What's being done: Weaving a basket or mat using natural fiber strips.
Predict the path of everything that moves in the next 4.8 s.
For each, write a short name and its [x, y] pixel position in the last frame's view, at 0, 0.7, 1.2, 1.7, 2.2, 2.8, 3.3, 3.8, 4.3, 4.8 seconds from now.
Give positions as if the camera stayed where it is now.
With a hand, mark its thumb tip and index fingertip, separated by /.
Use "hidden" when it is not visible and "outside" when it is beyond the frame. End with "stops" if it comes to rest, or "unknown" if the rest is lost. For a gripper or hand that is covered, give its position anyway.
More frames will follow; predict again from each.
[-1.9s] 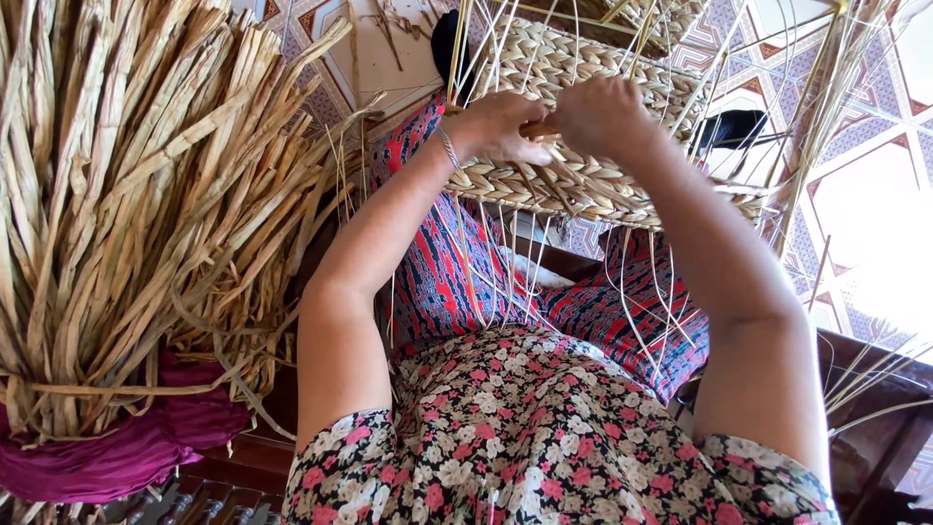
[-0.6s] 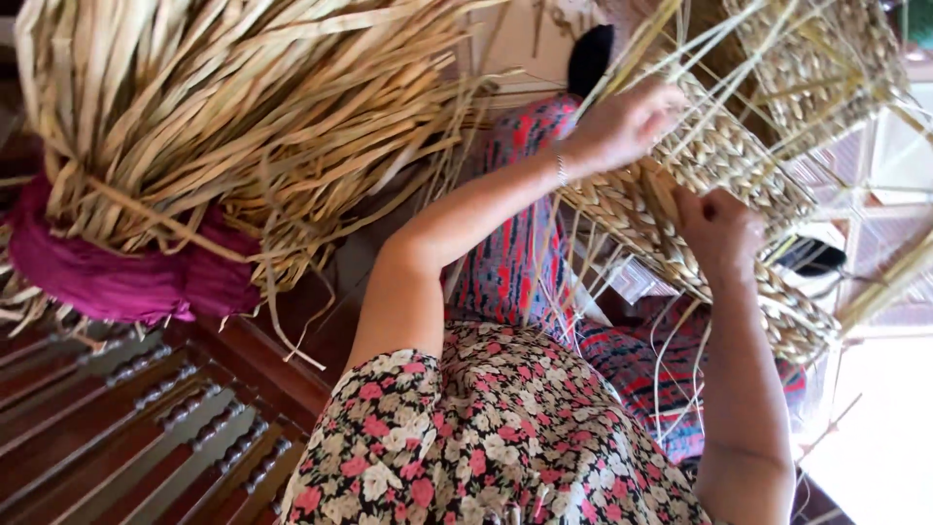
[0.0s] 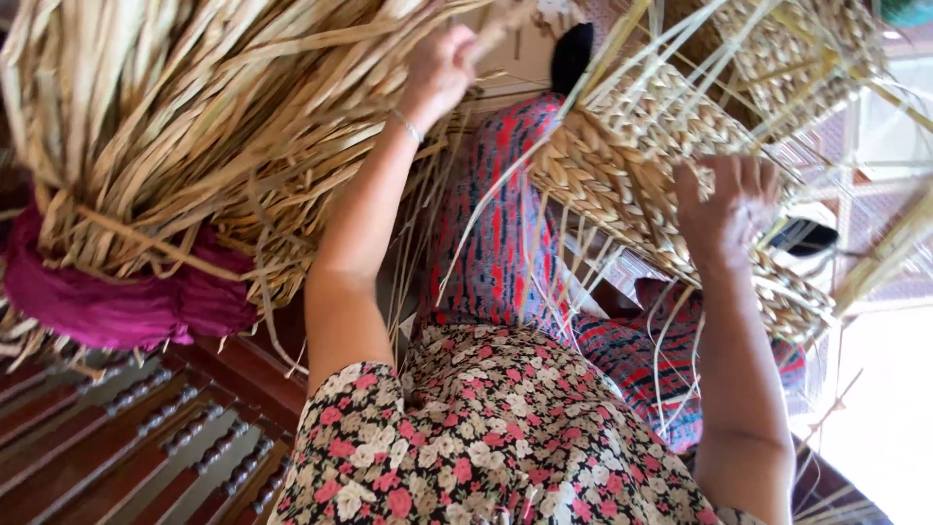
partly woven rectangular basket: [678, 190] [704, 195] [721, 195] [712, 200] [702, 196] [710, 197] [705, 192] [713, 192] [713, 198] [717, 201]
dried flat fiber strip: [415, 41] [924, 257] [512, 160] [653, 105] [654, 194] [755, 170] [719, 173] [770, 149] [767, 167] [638, 128]
left hand: [473, 46]/[472, 53] [648, 135]/[644, 123] [632, 152]/[634, 160] [630, 158]/[644, 147] [636, 142]/[639, 154] [646, 188]/[649, 179] [674, 178]/[679, 159] [682, 149]/[676, 147] [664, 177]/[665, 170] [642, 190]/[647, 183]
right hand: [680, 168]/[696, 175] outside [686, 169]/[691, 175] [654, 170]/[670, 180] [657, 221]/[675, 218] [712, 160]/[718, 168] [700, 178]/[751, 180] [833, 162]/[829, 138] [804, 184]/[790, 172] [679, 182]/[686, 188]

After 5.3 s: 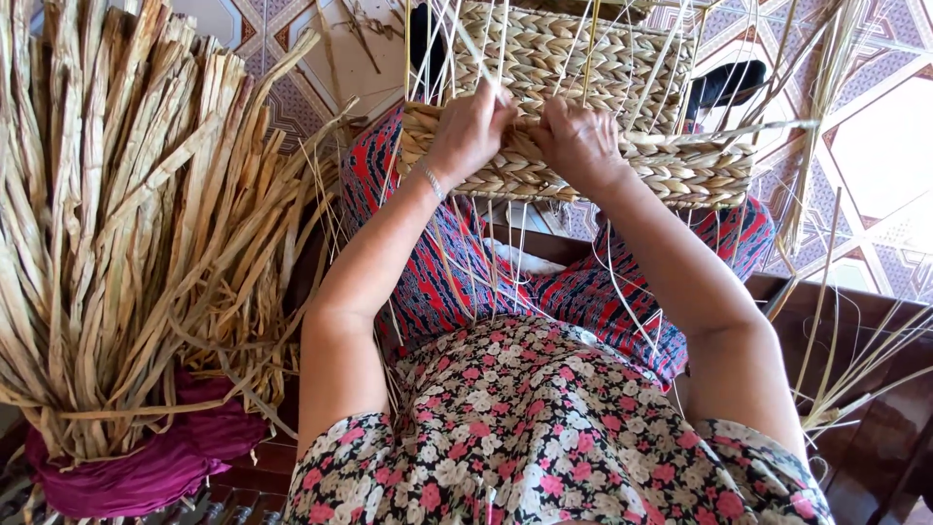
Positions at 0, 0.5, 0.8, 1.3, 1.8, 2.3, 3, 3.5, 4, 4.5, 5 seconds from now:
dried flat fiber strip: [478, 61] [660, 142] [707, 124] [735, 84] [708, 112] [643, 139] [681, 146] [722, 66] [664, 96] [664, 115] [696, 103]
left hand: [513, 109]/[506, 95] [509, 86]/[521, 89] [532, 114]/[544, 117] [555, 126]/[536, 127] [527, 121]/[523, 117] [524, 60]/[519, 72] [550, 100]/[552, 106] [542, 127]/[556, 116] [583, 136]/[573, 99] [550, 99]/[542, 90] [553, 120]/[547, 112]
right hand: [531, 127]/[551, 120] [552, 164]/[575, 145] [599, 109]/[607, 119] [596, 100]/[627, 97] [562, 121]/[598, 123] [668, 164]/[683, 163] [582, 148]/[593, 130] [571, 92]/[598, 96] [630, 105]/[654, 110] [706, 123]/[723, 123] [580, 94]/[583, 101]

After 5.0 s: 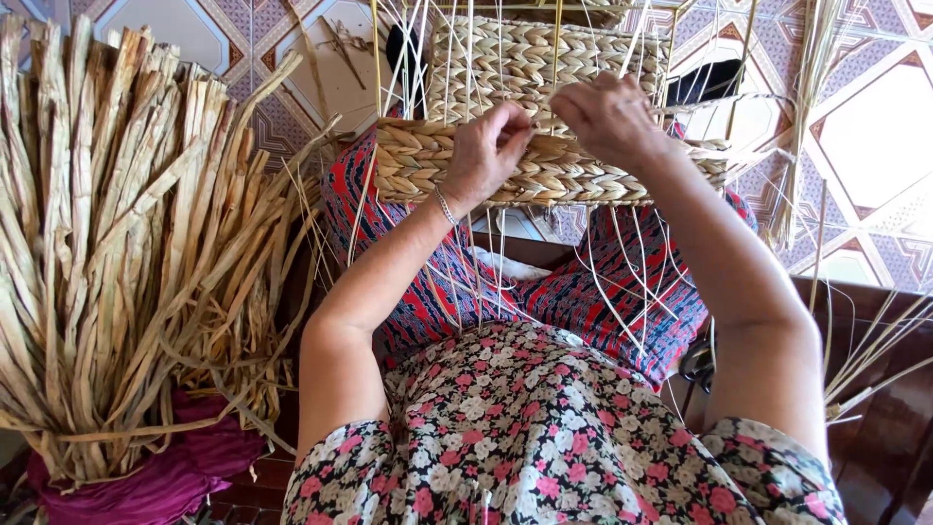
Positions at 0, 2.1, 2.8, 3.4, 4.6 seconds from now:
partly woven rectangular basket: [551, 117] [511, 150] [525, 132] [538, 125] [544, 119]
dried flat fiber strip: hidden [239, 137] [615, 85] [647, 158] [588, 93]
left hand: [533, 131]/[526, 124] [219, 146]/[219, 135] [516, 88]/[506, 70] [518, 117]/[509, 123] [525, 133]/[525, 129]
right hand: [559, 105]/[563, 111] [538, 143]/[531, 143] [761, 43]/[721, 35] [637, 86]/[645, 79] [600, 83]/[604, 88]

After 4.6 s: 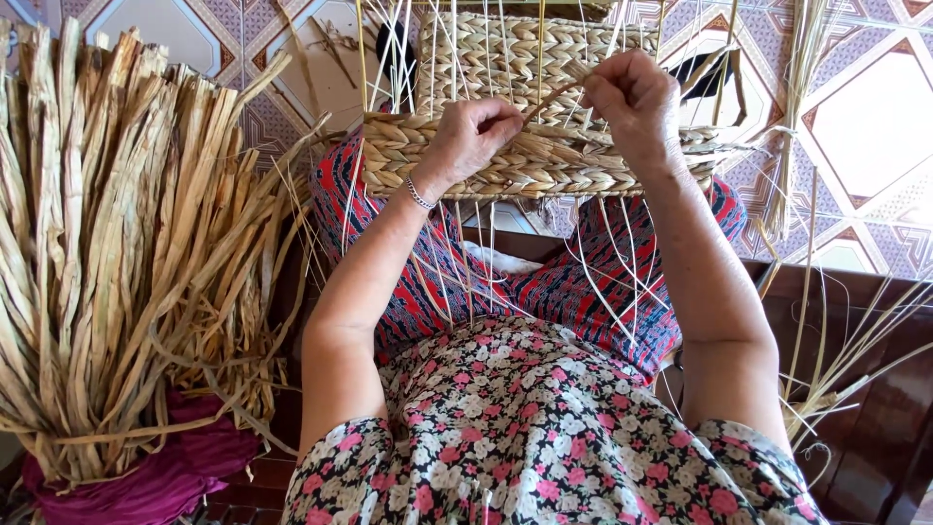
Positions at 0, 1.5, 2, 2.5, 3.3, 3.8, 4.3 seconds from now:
dried flat fiber strip: [583, 83] [641, 132] [655, 145] [653, 136] [643, 98] [578, 56] [635, 5]
left hand: [520, 126]/[520, 121] [492, 104]/[490, 101] [522, 117]/[517, 103] [500, 137]/[509, 123] [516, 106]/[537, 103] [529, 107]/[527, 104] [517, 99]/[514, 87]
right hand: [596, 73]/[599, 79] [600, 74]/[596, 82] [560, 97]/[573, 103] [530, 123]/[541, 124] [573, 158]/[585, 140] [595, 40]/[591, 36] [550, 17]/outside

